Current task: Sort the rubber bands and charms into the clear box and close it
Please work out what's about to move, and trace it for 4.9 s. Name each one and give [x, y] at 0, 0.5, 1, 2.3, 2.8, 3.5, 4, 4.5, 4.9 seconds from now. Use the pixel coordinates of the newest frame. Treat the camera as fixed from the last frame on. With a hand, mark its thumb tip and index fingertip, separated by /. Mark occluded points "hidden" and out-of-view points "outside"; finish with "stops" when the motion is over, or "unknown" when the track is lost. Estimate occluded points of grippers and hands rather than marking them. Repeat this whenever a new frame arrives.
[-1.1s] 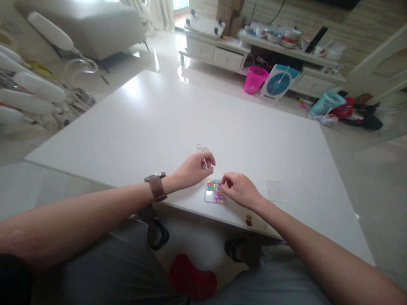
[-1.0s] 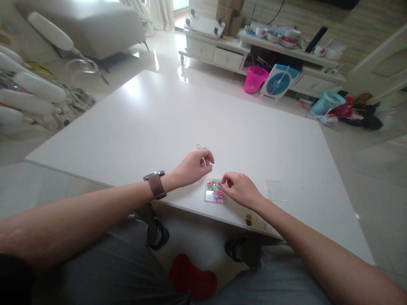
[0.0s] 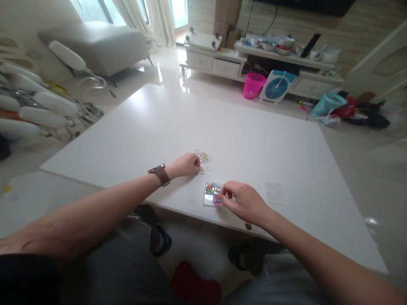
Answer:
left hand: [198, 169]/[198, 169] [199, 165]/[199, 166] [219, 182]/[217, 177] [224, 183]/[223, 179] [213, 171]/[211, 167] [206, 165]/[206, 163] [187, 160]/[190, 159] [191, 166]/[192, 168] [194, 169]/[195, 169]
right hand: [223, 197]/[225, 199] [223, 197]/[226, 200] [222, 185]/[221, 188] [222, 180]/[221, 185] [222, 186]/[222, 190] [222, 188]/[221, 190] [224, 193]/[223, 195] [224, 197]/[223, 200] [223, 200]/[224, 203]

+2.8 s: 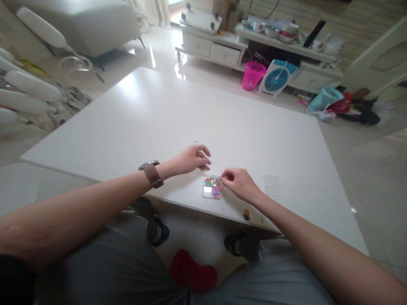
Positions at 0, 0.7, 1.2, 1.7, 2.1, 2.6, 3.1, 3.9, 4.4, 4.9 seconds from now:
red rubber band: [191, 156] [191, 156] [191, 156] [191, 156] [197, 160] [206, 167] [218, 175] [218, 179] hidden hidden
left hand: [213, 163]/[210, 159] [206, 157]/[206, 154] [186, 151]/[188, 150] [189, 158]/[190, 160] [193, 160]/[193, 161] [193, 163]/[193, 165] [219, 176]/[215, 181] [212, 168]/[212, 167] stops
right hand: [221, 178]/[221, 182] [221, 180]/[220, 182] [223, 185]/[222, 187] [223, 189]/[222, 192] [223, 192]/[223, 195] [222, 191]/[222, 194] [223, 179]/[221, 178] [219, 180]/[221, 183] stops

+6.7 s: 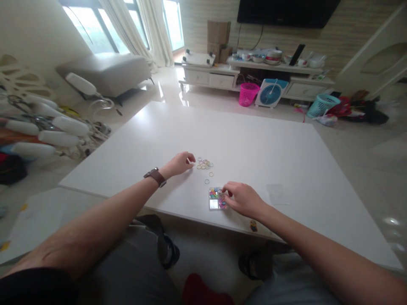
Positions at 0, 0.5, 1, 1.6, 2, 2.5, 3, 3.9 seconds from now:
left hand: [193, 165]/[195, 164] [197, 170]/[201, 169] [196, 176]/[197, 176] [196, 177]/[195, 177] [198, 175]/[196, 175] [199, 177]/[200, 176] stops
right hand: [226, 195]/[224, 197] [227, 215]/[228, 218] [227, 214]/[228, 217] [227, 214]/[227, 217] [227, 214]/[228, 216] [228, 215]/[229, 219] stops

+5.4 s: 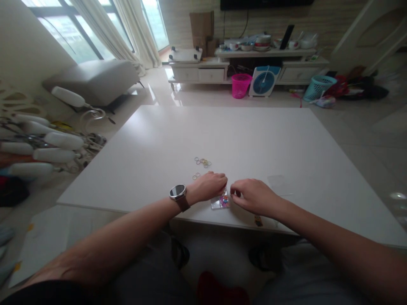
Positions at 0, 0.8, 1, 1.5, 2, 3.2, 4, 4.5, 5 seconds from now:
left hand: [223, 188]/[221, 188] [223, 190]/[223, 193] [224, 187]/[224, 188] [198, 172]/[199, 172] [196, 174]/[200, 173] [197, 174]/[199, 174] [208, 171]/[208, 171] [204, 174]/[203, 176] [194, 159]/[195, 162]
right hand: [235, 196]/[235, 199] [236, 198]/[235, 200] [235, 198]/[235, 200] [230, 202]/[228, 198] stops

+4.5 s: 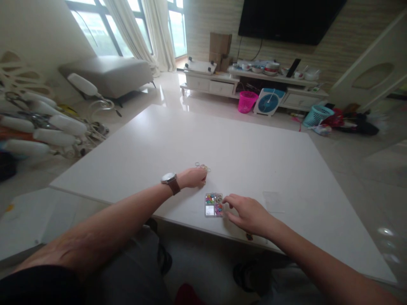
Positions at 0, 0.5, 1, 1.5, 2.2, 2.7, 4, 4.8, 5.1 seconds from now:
left hand: [203, 180]/[201, 182] [195, 164]/[195, 167] [196, 166]/[197, 167] [196, 164]/[195, 165] [195, 167]/[194, 170] [213, 202]/[211, 202] [211, 204]/[208, 207] [204, 171]/[206, 165] [204, 170]/[207, 170]

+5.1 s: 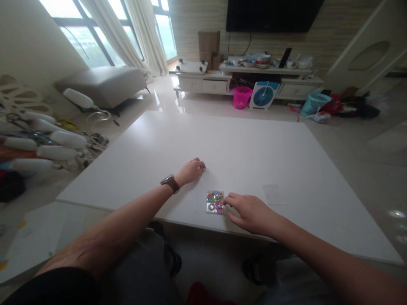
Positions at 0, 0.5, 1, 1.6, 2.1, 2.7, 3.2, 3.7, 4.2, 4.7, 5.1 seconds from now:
bunch of coloured rubber bands: [203, 168] [199, 176] stops
left hand: [202, 170]/[205, 170] [197, 171]/[199, 173] [194, 175]/[196, 176] [189, 178]/[194, 176] [192, 179]/[194, 179] [197, 179]/[197, 179] [197, 175]/[197, 177] [206, 171]/[207, 172] [206, 172]/[205, 174] [196, 176]/[195, 178] [197, 177]/[196, 180]

